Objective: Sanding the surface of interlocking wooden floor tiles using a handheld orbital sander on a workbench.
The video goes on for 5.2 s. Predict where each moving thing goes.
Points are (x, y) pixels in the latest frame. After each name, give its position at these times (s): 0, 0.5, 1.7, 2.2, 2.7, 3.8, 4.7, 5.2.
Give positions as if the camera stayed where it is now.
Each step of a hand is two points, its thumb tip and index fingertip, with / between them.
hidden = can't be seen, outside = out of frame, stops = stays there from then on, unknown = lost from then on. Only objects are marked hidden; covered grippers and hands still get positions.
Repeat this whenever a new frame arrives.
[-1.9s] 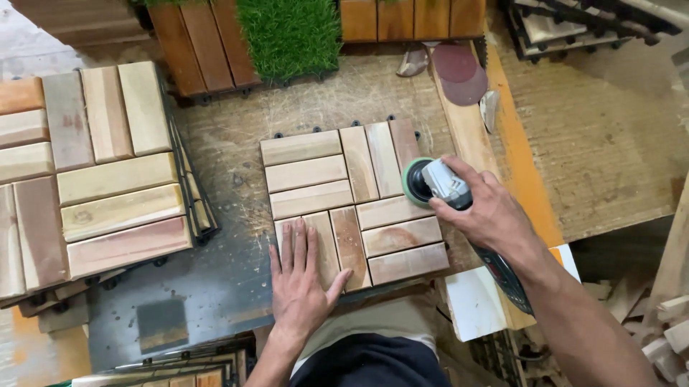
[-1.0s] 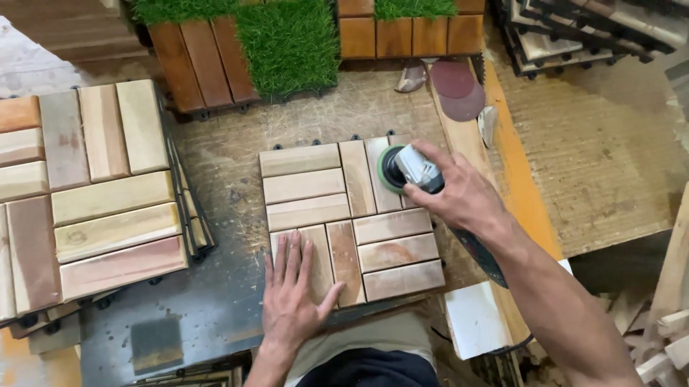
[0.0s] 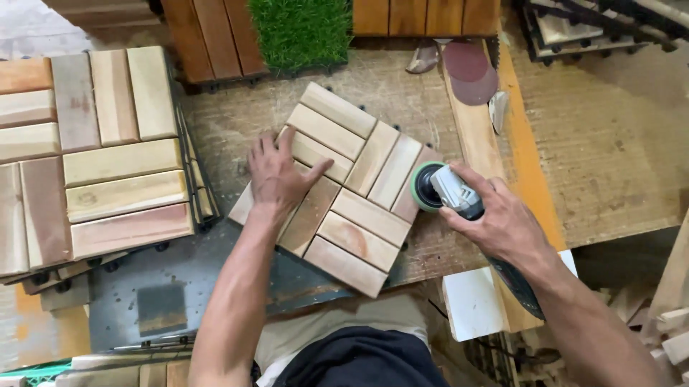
handheld electric sander: (468, 207) (438, 259) (445, 254) (460, 232) (409, 282) (403, 278) (337, 253) (421, 206)
left hand: (329, 166)/(290, 128) (336, 161)/(316, 126) (321, 168)/(280, 132) (305, 175)/(271, 141) (305, 174)/(270, 140) (304, 173)/(273, 141) (257, 224)/(242, 192) (313, 219)/(262, 185)
right hand: (443, 216)/(452, 168) (415, 268)/(416, 215) (419, 262)/(425, 205) (434, 238)/(445, 187) (389, 297)/(382, 236) (383, 297)/(376, 233) (320, 268)/(307, 211) (395, 214)/(403, 162)

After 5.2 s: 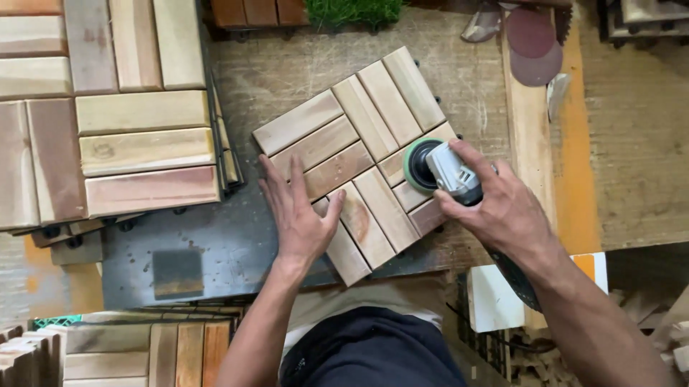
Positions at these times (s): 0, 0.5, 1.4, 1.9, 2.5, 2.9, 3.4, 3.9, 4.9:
handheld electric sander: (468, 193) (487, 146) (487, 178) (470, 200) (469, 234) (471, 236) (504, 201) (453, 176) (483, 102)
pale wooden slat floor tile: (374, 164) (374, 163) (374, 154) (381, 132) (383, 132) (382, 133) (396, 158) (394, 169) (398, 166)
left hand: (342, 194)/(292, 153) (340, 169)/(293, 133) (347, 162)/(301, 112) (352, 139)/(319, 70) (371, 91)/(337, 45) (386, 89)/(341, 37) (393, 131)/(352, 75) (356, 129)/(340, 98) (363, 148)/(317, 106)
right hand: (439, 199)/(453, 142) (455, 150)/(482, 98) (454, 184)/(476, 131) (442, 203)/(461, 151) (439, 242)/(460, 180) (442, 243)/(461, 181) (472, 202)/(500, 152) (422, 182)/(442, 126) (451, 94)/(482, 48)

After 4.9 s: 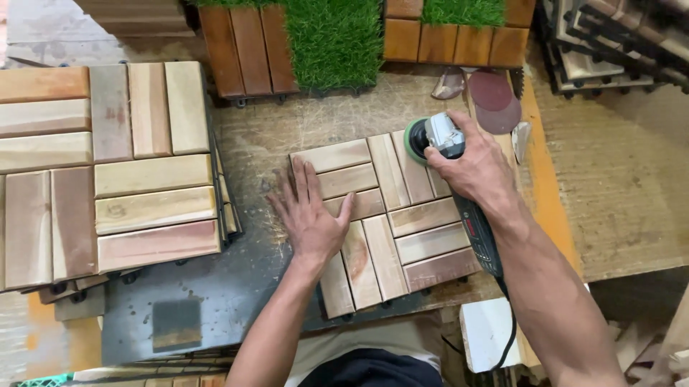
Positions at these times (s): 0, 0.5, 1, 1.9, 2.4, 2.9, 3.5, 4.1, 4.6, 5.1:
handheld electric sander: (454, 156) (366, 165) (324, 163) (389, 150) (460, 156) (461, 214) (432, 276) (472, 296) (424, 314) (486, 305)
left hand: (353, 198)/(309, 163) (316, 201)/(285, 176) (310, 213)/(267, 184) (320, 204)/(288, 175) (334, 196)/(302, 169) (334, 195)/(302, 167) (326, 194)/(302, 167) (327, 189)/(303, 162) (330, 174)/(313, 144) (331, 177)/(312, 146)
right hand: (426, 150)/(449, 111) (339, 170)/(355, 128) (300, 171)/(311, 123) (363, 156)/(380, 113) (432, 152)/(457, 112) (433, 213)/(454, 170) (411, 283)/(420, 229) (446, 298)/(463, 244) (399, 319)/(412, 262) (459, 307)/(476, 251)

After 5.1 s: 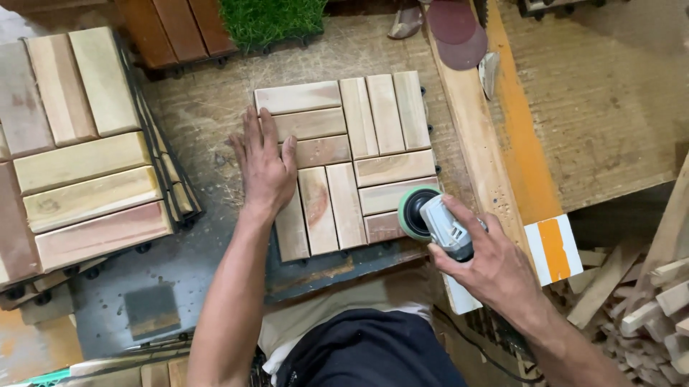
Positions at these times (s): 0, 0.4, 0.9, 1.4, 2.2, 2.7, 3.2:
handheld electric sander: (460, 248) (546, 244) (510, 235) (479, 195) (469, 167) (437, 162) (443, 139)
left hand: (291, 140)/(264, 108) (313, 143)/(280, 112) (360, 167)/(329, 133) (321, 166)/(289, 140) (328, 256)/(270, 227) (285, 270)/(245, 254) (306, 206)/(242, 171)
right hand: (432, 254)/(447, 195) (517, 207)/(567, 161) (521, 218)/(499, 198) (469, 189)/(462, 181) (479, 149)/(442, 145) (449, 143)/(402, 142) (454, 112)/(407, 136)

